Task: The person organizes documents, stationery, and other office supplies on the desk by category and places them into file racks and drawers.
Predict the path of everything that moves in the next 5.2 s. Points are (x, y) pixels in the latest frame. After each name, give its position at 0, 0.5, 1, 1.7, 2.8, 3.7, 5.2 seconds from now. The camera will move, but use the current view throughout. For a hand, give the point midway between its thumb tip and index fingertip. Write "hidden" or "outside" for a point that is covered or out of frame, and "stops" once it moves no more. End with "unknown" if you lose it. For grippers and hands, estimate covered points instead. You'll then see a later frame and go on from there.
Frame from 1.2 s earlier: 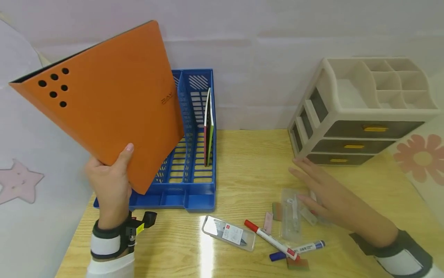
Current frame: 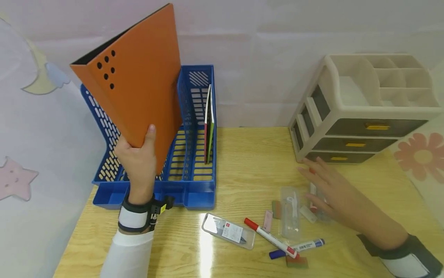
orange folder: (139, 89) (148, 96) (160, 110) (166, 115) stops
left hand: (156, 124) (164, 135) (173, 147) (179, 152) (156, 156) (219, 180) (249, 201)
right hand: (307, 184) (310, 184) (312, 183) (314, 182) (335, 177) (358, 144) (393, 131)

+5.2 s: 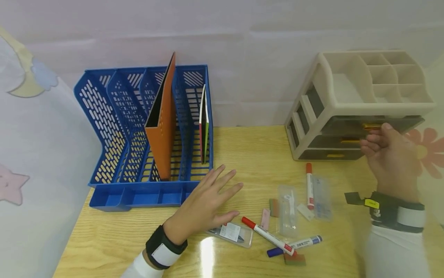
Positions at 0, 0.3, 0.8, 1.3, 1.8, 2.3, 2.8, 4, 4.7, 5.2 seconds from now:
translucent drawer with gold handle: (372, 125) (374, 129) (380, 135) (385, 141) (388, 145) stops
red-capped white marker: (309, 186) (309, 186) (309, 186) (309, 186) (309, 186) (309, 186) (309, 186) (293, 181) (280, 185) (275, 184)
left hand: (245, 200) (244, 200) (248, 204) (252, 210) (252, 210) (252, 209) (258, 205) (270, 198) (272, 187) (268, 188)
right hand: (386, 128) (392, 135) (402, 148) (413, 161) (414, 172) (412, 178) (344, 188) (307, 193) (291, 190) (287, 185)

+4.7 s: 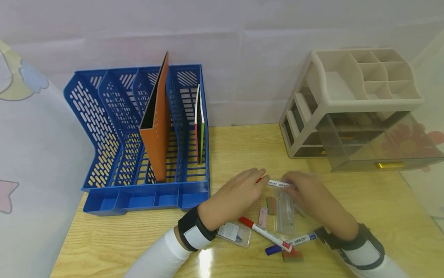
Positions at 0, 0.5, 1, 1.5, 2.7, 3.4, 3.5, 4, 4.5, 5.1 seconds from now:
red-capped white marker: (277, 184) (272, 183) (278, 172) (281, 173) (367, 166) (373, 150) (373, 148) (360, 138) (342, 138) (331, 142)
left hand: (269, 185) (265, 186) (270, 183) (278, 188) (255, 194) (256, 214) (255, 216) unknown
right hand: (288, 187) (283, 183) (282, 175) (285, 174) (374, 163) (374, 142) (370, 141) (359, 131) (345, 131) (333, 131)

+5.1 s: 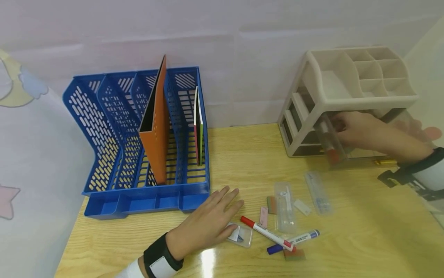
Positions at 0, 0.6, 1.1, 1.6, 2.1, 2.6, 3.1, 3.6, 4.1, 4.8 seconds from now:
red-capped white marker: (267, 233) (267, 233) (267, 233) (267, 233) (268, 234) (270, 234) (273, 237) (273, 214) (268, 187) (285, 183)
left hand: (245, 216) (243, 215) (245, 214) (254, 220) (261, 229) (266, 220) (267, 228) (262, 213) (262, 195) (268, 196)
right hand: (331, 130) (339, 125) (339, 134) (310, 175) (287, 204) (284, 213) (287, 204) (287, 189) (280, 187) (286, 185)

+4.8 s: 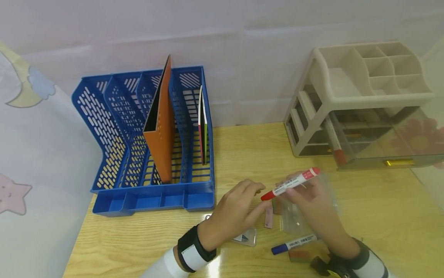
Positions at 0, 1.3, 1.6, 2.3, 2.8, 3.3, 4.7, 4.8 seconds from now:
red-capped white marker: (291, 184) (377, 174) (394, 162) (384, 137) (358, 133) (347, 137) (340, 138) (340, 138)
left hand: (272, 196) (257, 208) (254, 215) (254, 224) (255, 226) unknown
right hand: (292, 185) (385, 164) (398, 147) (379, 127) (361, 127) (352, 133) (340, 188) (335, 195)

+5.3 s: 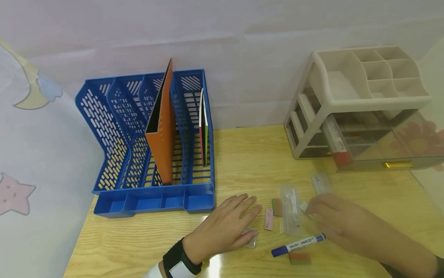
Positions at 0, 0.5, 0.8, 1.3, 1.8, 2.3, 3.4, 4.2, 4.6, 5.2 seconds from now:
blue-capped white marker: (299, 245) (299, 245) (299, 245) (298, 246) (294, 240) (279, 204) (265, 177) (266, 172) (294, 164) (361, 161)
left hand: (264, 222) (267, 223) (270, 224) (275, 228) (275, 228) (274, 211) (254, 185) (260, 188) (255, 185) (260, 196)
right hand: (318, 222) (304, 244) (306, 246) (309, 246) (305, 238) (294, 203) (280, 169) (274, 167) (302, 157) (370, 149)

